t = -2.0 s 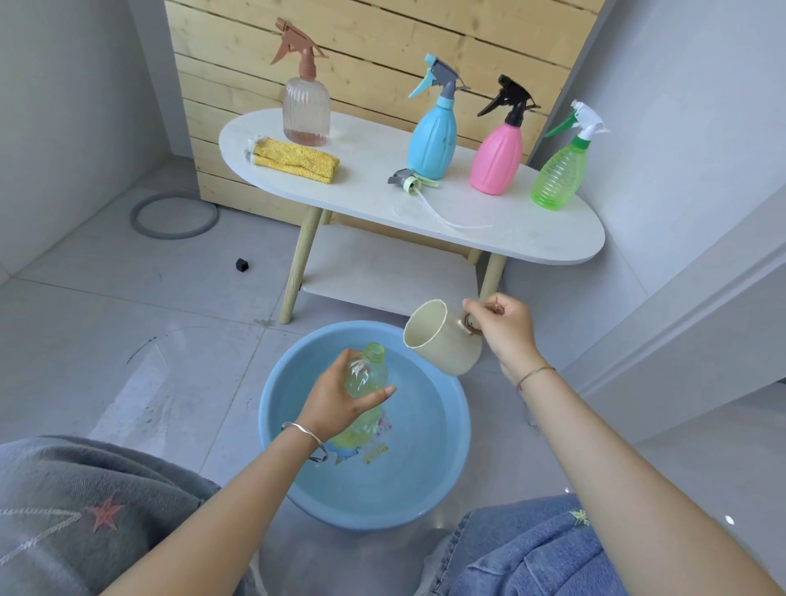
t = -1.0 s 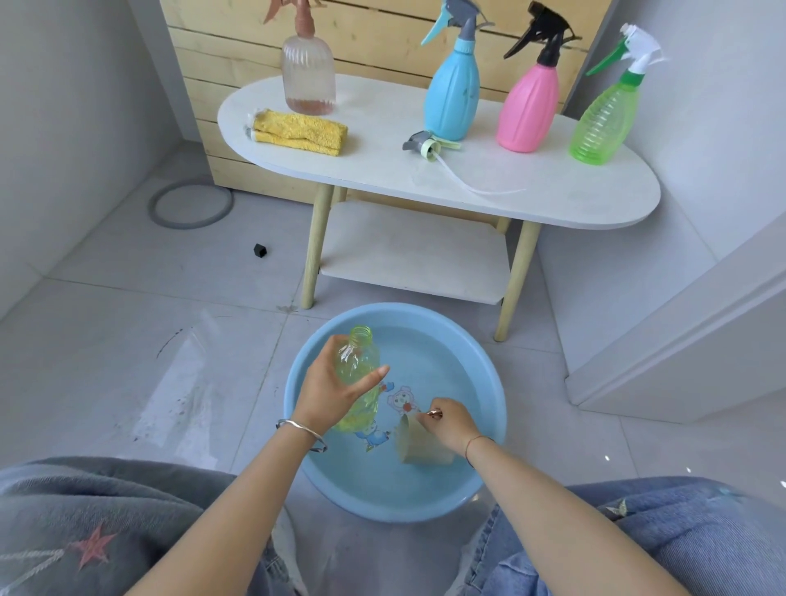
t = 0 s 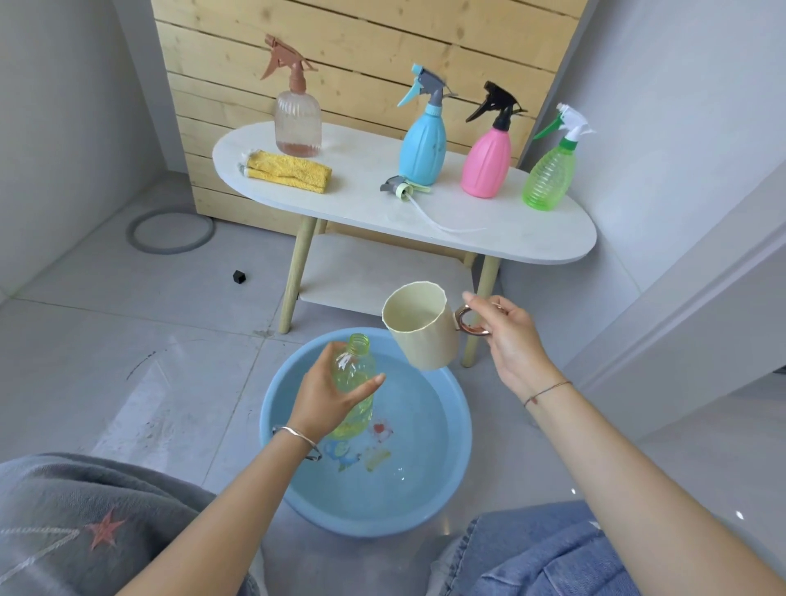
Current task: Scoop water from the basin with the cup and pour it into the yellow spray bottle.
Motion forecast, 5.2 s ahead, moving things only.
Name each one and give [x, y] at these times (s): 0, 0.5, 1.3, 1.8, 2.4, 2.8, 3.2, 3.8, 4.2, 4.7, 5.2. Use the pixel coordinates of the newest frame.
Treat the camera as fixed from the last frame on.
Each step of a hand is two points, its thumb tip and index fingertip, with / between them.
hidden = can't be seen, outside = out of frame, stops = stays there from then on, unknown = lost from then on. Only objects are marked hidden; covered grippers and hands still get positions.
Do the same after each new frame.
cream cup with metal ring handle: [421, 324] [432, 339] [432, 337] [427, 337] [419, 333] [410, 330] [414, 327] [414, 427] [405, 449] [373, 436] [408, 362]
translucent yellow spray bottle: [354, 383] [368, 393] [371, 398] [371, 402] [373, 402] [371, 403] [367, 401] [338, 396] [327, 394] [321, 387] [329, 385]
left hand: [385, 377]/[357, 355] [401, 396]/[376, 365] [401, 401]/[373, 368] [404, 404]/[374, 372] [403, 403]/[375, 371] [402, 403]/[376, 372] [397, 399]/[371, 371] [360, 386]/[330, 359] [353, 384]/[324, 367] [347, 374]/[320, 361] [356, 373]/[330, 352]
right hand: [462, 294]/[493, 316] [457, 302]/[489, 322] [443, 301]/[483, 317] [434, 305]/[474, 316] [422, 312]/[457, 319] [406, 323]/[441, 325] [425, 297]/[463, 311] [416, 397]/[435, 408] [399, 428]/[414, 436] [387, 416]/[405, 425] [441, 336]/[469, 358]

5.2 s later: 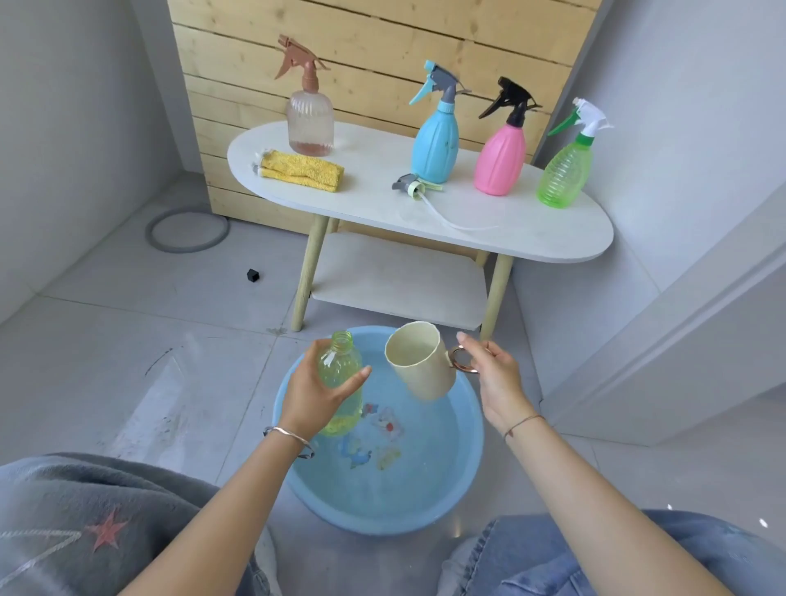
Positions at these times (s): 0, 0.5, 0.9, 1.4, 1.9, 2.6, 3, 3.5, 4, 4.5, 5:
cream cup with metal ring handle: [420, 360] [446, 348] [447, 355] [444, 354] [440, 350] [435, 350] [426, 347] [419, 346] [412, 349] [481, 276] [554, 188]
translucent yellow spray bottle: [341, 382] [375, 389] [381, 398] [381, 400] [382, 401] [385, 403] [385, 403] [386, 405] [384, 404] [383, 331] [425, 211]
left hand: [368, 371]/[342, 349] [406, 393]/[379, 361] [414, 406]/[387, 369] [412, 405]/[385, 369] [413, 406]/[385, 371] [415, 410]/[387, 375] [415, 410]/[387, 373] [416, 411]/[388, 373] [415, 409]/[387, 371] [419, 326]/[388, 295] [460, 196]/[423, 174]
right hand: [454, 334]/[482, 357] [492, 309]/[524, 335] [473, 312]/[505, 336] [463, 312]/[499, 335] [454, 310]/[492, 331] [439, 316]/[480, 330] [431, 317]/[472, 330] [418, 323]/[455, 333] [412, 328]/[450, 336] [545, 249]/[566, 273] [614, 178]/[624, 196]

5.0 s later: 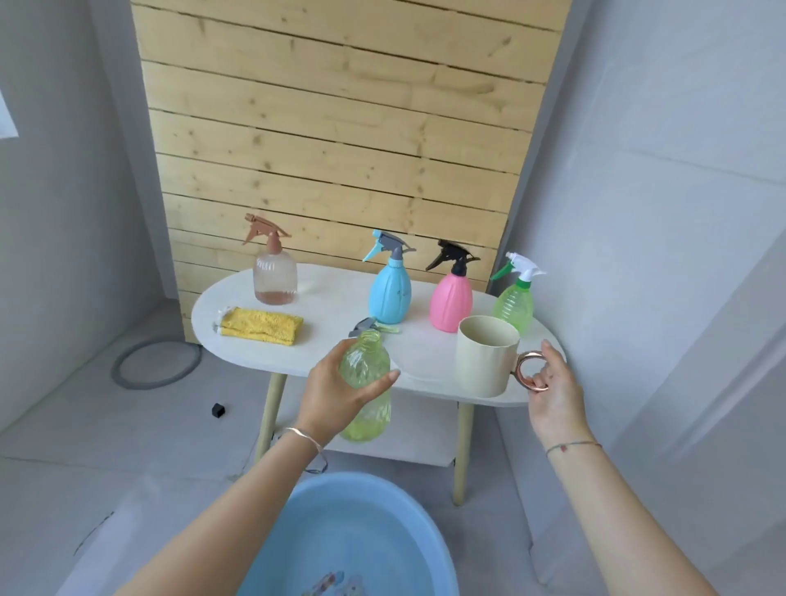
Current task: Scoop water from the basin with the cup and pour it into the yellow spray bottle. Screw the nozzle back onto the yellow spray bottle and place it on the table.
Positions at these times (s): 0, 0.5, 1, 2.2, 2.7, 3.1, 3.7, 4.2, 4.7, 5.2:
cream cup with metal ring handle: [486, 356] [475, 325] [467, 317] [379, 280] stops
translucent yellow spray bottle: [366, 385] [397, 341] [385, 335] [338, 320] [340, 320] [339, 319] [338, 321] stops
gray and pale green spray nozzle with tube: [366, 326] hidden hidden [393, 245] [413, 154] [389, 178] [348, 256] [347, 257] [348, 259] [347, 248]
left hand: [397, 373]/[365, 345] [422, 329]/[398, 314] [408, 327]/[387, 309] [361, 311]/[339, 293] [364, 311]/[340, 295] [364, 310]/[340, 293] [363, 311]/[340, 293] [352, 298]/[340, 292] [361, 248]/[364, 254] [310, 254]/[330, 262]
right hand: [541, 343]/[551, 362] [510, 338]/[520, 353] [500, 330]/[503, 336] [390, 256]/[388, 262] [402, 164]/[400, 164] [377, 194]/[376, 190] [338, 281]/[334, 270] [340, 283]/[336, 275] [335, 281]/[337, 277] [342, 273]/[339, 262]

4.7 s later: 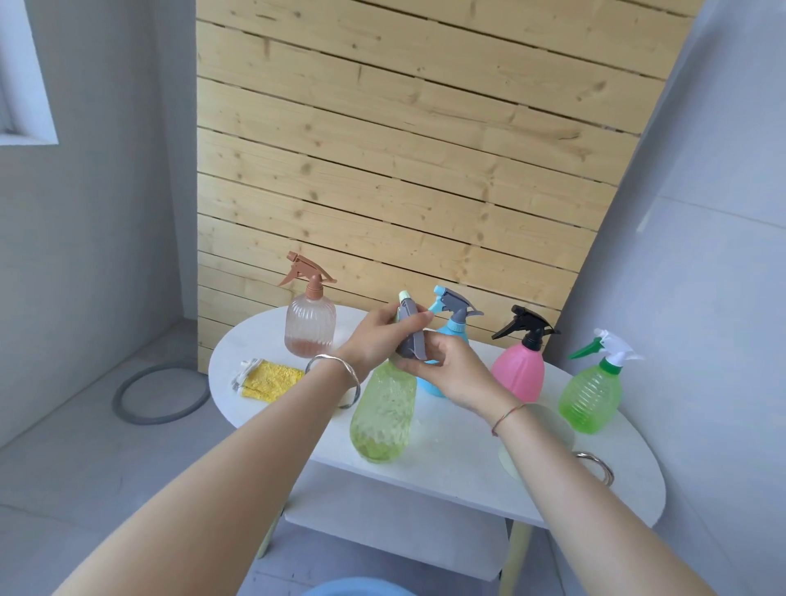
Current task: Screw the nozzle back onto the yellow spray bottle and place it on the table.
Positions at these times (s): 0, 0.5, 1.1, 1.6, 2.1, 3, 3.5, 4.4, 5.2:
translucent yellow spray bottle: [384, 412] [384, 412] [386, 413] [386, 412] [386, 412] [386, 412] [386, 412] [375, 335] [367, 333]
gray and pale green spray nozzle with tube: [409, 327] [411, 315] [401, 326] [404, 326] [404, 326] [404, 327] [404, 327] [389, 264] [378, 271]
left hand: [429, 317]/[428, 323] [364, 319]/[383, 325] [405, 399]/[398, 363] [382, 308]/[380, 313] [417, 309]/[402, 320] [419, 312]/[404, 321] [423, 309]/[398, 321] [316, 310]/[341, 326] [337, 312]/[351, 336]
right hand: [393, 357]/[394, 351] [403, 348]/[400, 332] [399, 358]/[397, 355] [395, 361]/[393, 345] [396, 357]/[394, 340] [392, 357]/[399, 343] [389, 357]/[394, 341] [366, 335]/[385, 313] [361, 332]/[378, 315]

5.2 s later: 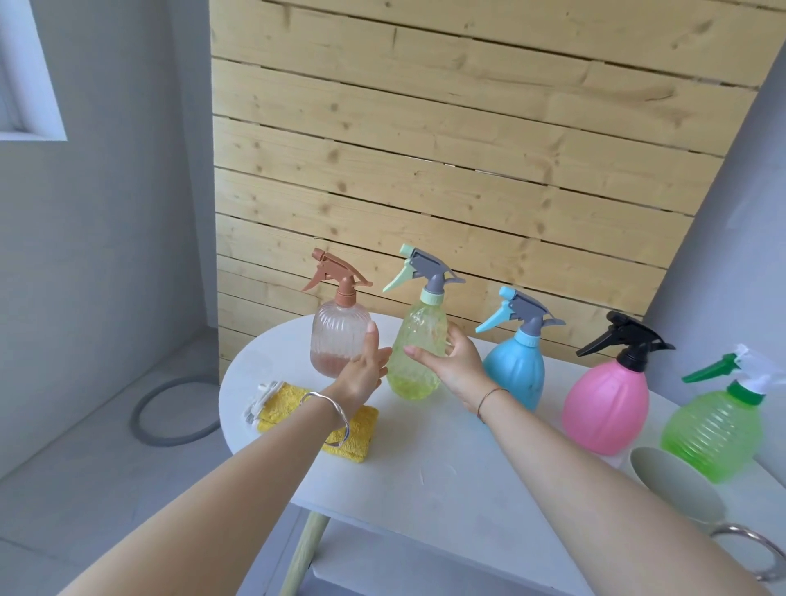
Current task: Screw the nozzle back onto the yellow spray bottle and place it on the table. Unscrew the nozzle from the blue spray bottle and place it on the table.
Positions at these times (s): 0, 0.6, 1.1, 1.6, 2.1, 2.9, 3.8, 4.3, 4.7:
blue spray bottle: [515, 372] [515, 372] [520, 394] [606, 448] [761, 462] [710, 476] [457, 493] [427, 495] [485, 512]
gray and blue spray nozzle with tube: [524, 310] [524, 310] [523, 312] [664, 240] outside [683, 177] [515, 287] [475, 442] [487, 451]
left hand: [374, 323]/[390, 350] [367, 321]/[384, 331] [489, 376]/[459, 351] [636, 473]/[561, 392] [754, 413]/[583, 346] outside/[594, 374] [499, 493]/[449, 424] [455, 498]/[415, 435] [530, 521]/[465, 443]
right hand: [403, 347]/[423, 325] [452, 351]/[474, 335] [508, 330]/[522, 354] [622, 295]/[606, 310] outside/[719, 210] [675, 252]/[677, 256] [537, 309]/[554, 312] [479, 453]/[498, 452] [646, 430]/[657, 423]

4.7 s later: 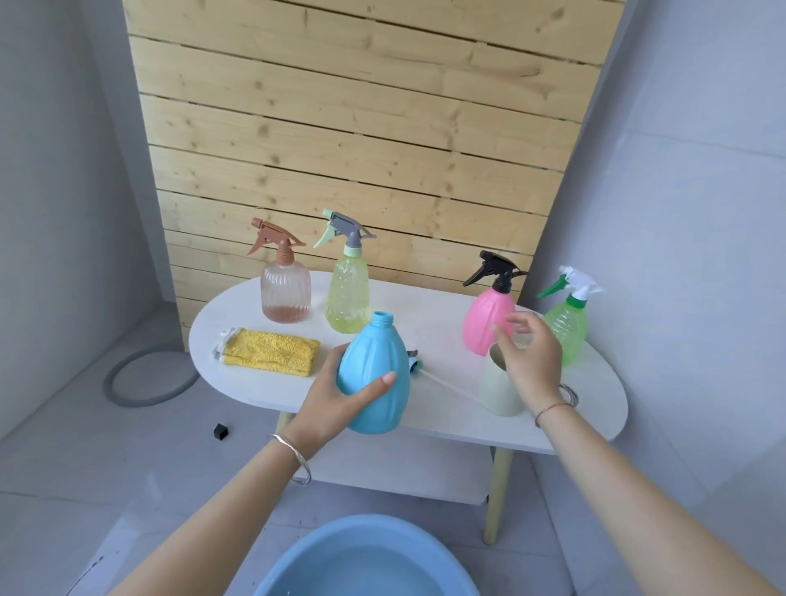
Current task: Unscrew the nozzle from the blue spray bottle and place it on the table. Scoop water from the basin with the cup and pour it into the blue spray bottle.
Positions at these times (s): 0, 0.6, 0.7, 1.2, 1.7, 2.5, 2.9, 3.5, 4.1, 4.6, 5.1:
cream cup with metal ring handle: [500, 382] [546, 407] [550, 421] outside outside outside outside outside outside outside outside
blue spray bottle: [375, 376] [398, 430] [392, 455] outside outside outside outside outside outside outside outside
left hand: [398, 374]/[370, 345] [432, 445]/[381, 391] [432, 480]/[375, 407] outside/[323, 571] outside outside outside outside outside outside outside
right hand: [493, 327]/[501, 322] [588, 419]/[580, 436] [603, 426]/[598, 451] [508, 571]/outside outside outside outside outside outside outside outside

